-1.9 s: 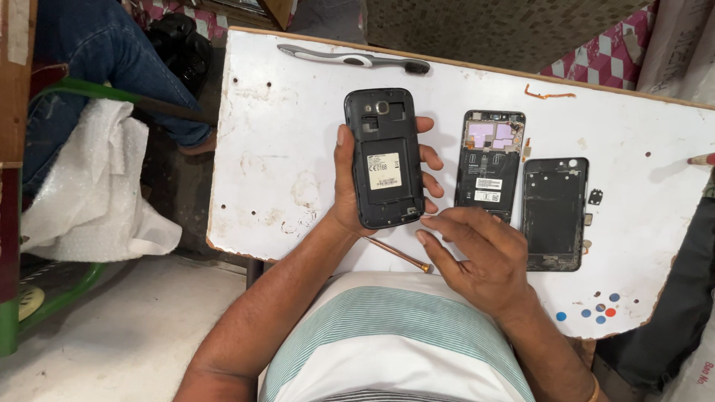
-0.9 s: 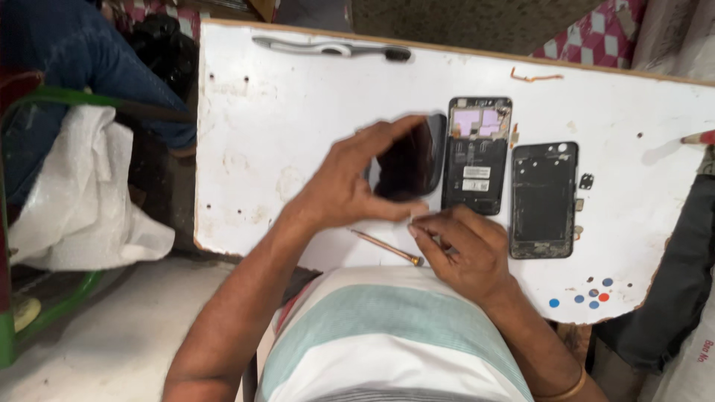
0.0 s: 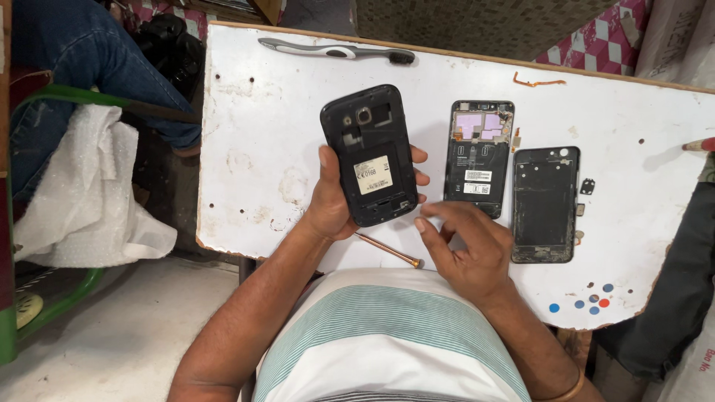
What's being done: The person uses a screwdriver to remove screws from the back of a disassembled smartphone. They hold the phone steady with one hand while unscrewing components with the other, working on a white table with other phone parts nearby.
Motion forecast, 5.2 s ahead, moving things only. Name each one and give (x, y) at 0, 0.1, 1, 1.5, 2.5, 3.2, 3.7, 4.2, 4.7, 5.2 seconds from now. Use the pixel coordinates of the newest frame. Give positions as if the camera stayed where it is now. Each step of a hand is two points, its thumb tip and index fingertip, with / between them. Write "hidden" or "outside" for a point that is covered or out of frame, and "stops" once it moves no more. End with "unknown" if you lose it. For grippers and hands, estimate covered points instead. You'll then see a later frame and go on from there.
black smartphone with cream label in empty battery bay: (370, 155) (372, 160) (390, 196) (354, 160) (339, 153) (335, 145) (334, 145) (344, 141) (328, 133) (324, 133)
copper precision screwdriver: (390, 250) (390, 250) (390, 250) (390, 250) (392, 250) (424, 224) (425, 224) (424, 216) (404, 203) (400, 199)
small silver screwdriver bit: (355, 234) (355, 234) (355, 234) (355, 234) (359, 242) (389, 206) (388, 204) (392, 198) (383, 187) (379, 184)
left hand: (325, 148)/(404, 129) (332, 170)/(406, 128) (371, 264)/(418, 174) (296, 134)/(393, 127) (278, 130)/(377, 119) (272, 132)/(366, 107) (273, 135)/(364, 107) (306, 137)/(380, 106) (277, 128)/(356, 101) (272, 126)/(349, 93)
right hand: (417, 221)/(427, 205) (419, 214)/(431, 187) (413, 204)/(428, 192) (400, 233)/(406, 227) (394, 258)/(401, 246) (436, 230)/(434, 218) (433, 232)/(433, 220) (431, 227)/(425, 208) (413, 220)/(404, 194) (409, 219)/(400, 192)

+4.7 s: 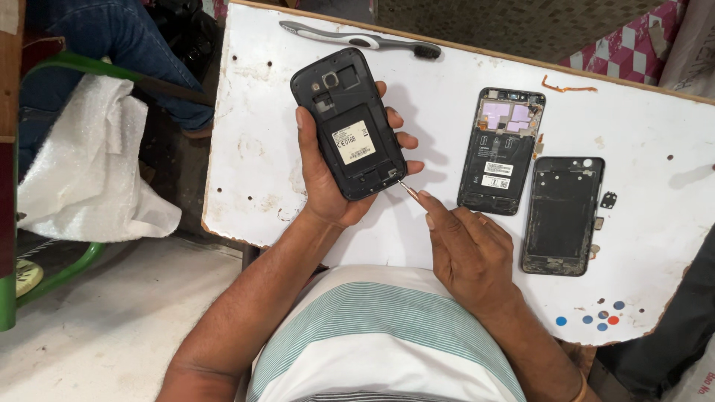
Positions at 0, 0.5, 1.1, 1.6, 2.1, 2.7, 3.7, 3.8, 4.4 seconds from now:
black smartphone with cream label in empty battery bay: (349, 124) (345, 123) (344, 124) (343, 128) (349, 130) (355, 130) (279, 135) (302, 142) (392, 165)
copper precision screwdriver: (422, 202) (418, 198) (417, 200) (418, 211) (435, 212) (468, 217) (357, 193) (368, 197) (440, 220)
small silver screwdriver bit: (403, 184) (399, 181) (397, 179) (393, 191) (401, 190) hidden (325, 217) stops
left hand: (297, 115)/(381, 92) (291, 113)/(374, 83) (289, 114)/(372, 82) (289, 116)/(376, 91) (295, 115)/(386, 91) (301, 114)/(393, 99) (252, 126)/(302, 97) (294, 128)/(331, 121) (380, 173)/(360, 114)
right hand: (429, 220)/(424, 193) (425, 218)/(420, 190) (424, 217)/(419, 184) (425, 225)/(420, 196) (445, 220)/(436, 199) (459, 218)/(456, 207) (363, 215)/(354, 201) (372, 217)/(368, 207) (431, 242)/(435, 233)

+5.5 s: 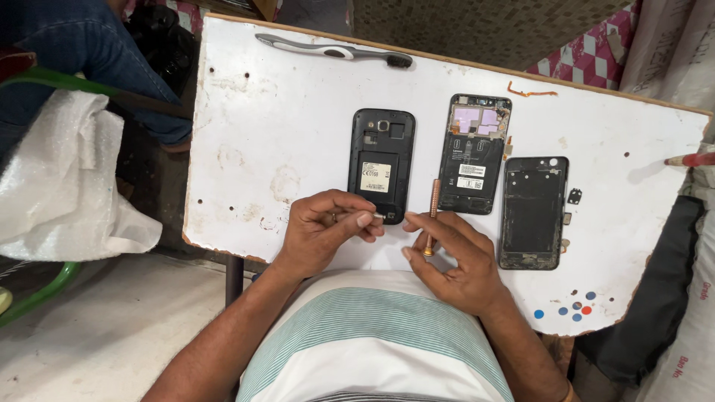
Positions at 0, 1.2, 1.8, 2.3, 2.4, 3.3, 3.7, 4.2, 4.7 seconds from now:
copper precision screwdriver: (432, 217) (428, 238) (456, 218) (432, 209) (426, 208) (420, 211) stops
small silver screwdriver bit: (378, 216) (385, 228) (407, 212) (388, 218) (377, 217) stops
left hand: (363, 216)/(371, 209) (378, 232)/(383, 225) (363, 209)/(364, 195) (380, 231)/(376, 200) stops
right hand: (409, 252)/(409, 214) (425, 245)/(412, 226) (453, 220)/(444, 207) (429, 209)/(451, 180) (424, 205)/(446, 177) (419, 208)/(439, 179) (415, 210)/(433, 182) (405, 214)/(423, 183) (405, 214)/(423, 183)

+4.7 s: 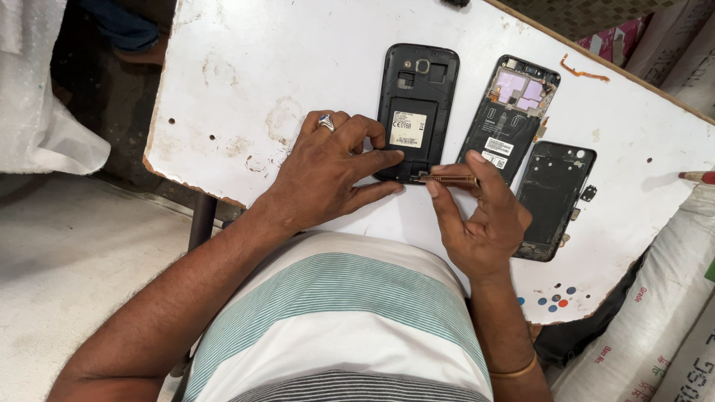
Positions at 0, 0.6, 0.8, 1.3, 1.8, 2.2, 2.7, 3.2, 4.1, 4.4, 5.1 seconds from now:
copper precision screwdriver: (449, 180) (442, 183) (448, 179) (451, 176) (449, 175) (471, 166) (471, 168) (461, 171) (447, 181) stops
left hand: (397, 198)/(394, 161) (395, 196)/(393, 162) (397, 197)/(394, 162) (396, 197)/(394, 161) (396, 198)/(394, 161) (399, 204)/(398, 162) (416, 202)/(405, 186) (387, 201)/(387, 158) (389, 195)/(390, 162) stops
right hand: (432, 182)/(472, 150) (428, 186)/(460, 158) (428, 182)/(471, 153) (433, 181)/(472, 144) (427, 183)/(472, 147) (466, 170)/(512, 128) (462, 175)/(506, 135) (451, 174)/(496, 137) (428, 186)/(462, 164) (433, 182)/(473, 146) (429, 180)/(473, 151)

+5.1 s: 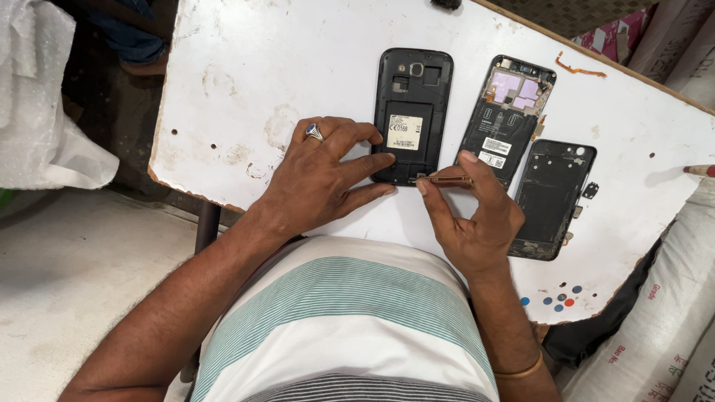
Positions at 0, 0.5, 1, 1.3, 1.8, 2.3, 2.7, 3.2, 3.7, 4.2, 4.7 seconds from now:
black smartphone with cream label in empty battery bay: (411, 117) (411, 117) (394, 138) (400, 140) (399, 124) stops
copper precision screwdriver: (445, 180) (445, 178) (438, 174) (454, 175) (447, 176) (437, 184) stops
left hand: (387, 198)/(384, 166) (387, 195)/(386, 160) (382, 172)/(385, 159) (384, 217)/(379, 182) (392, 203)/(382, 172) stops
right hand: (423, 182)/(463, 152) (423, 180)/(466, 147) (423, 182)/(458, 142) (435, 184)/(482, 138) (430, 185)/(474, 143) (421, 186)/(456, 155) (418, 189)/(449, 160) (419, 192)/(448, 162) (414, 194)/(444, 168) (415, 189)/(452, 160) (417, 189)/(451, 164)

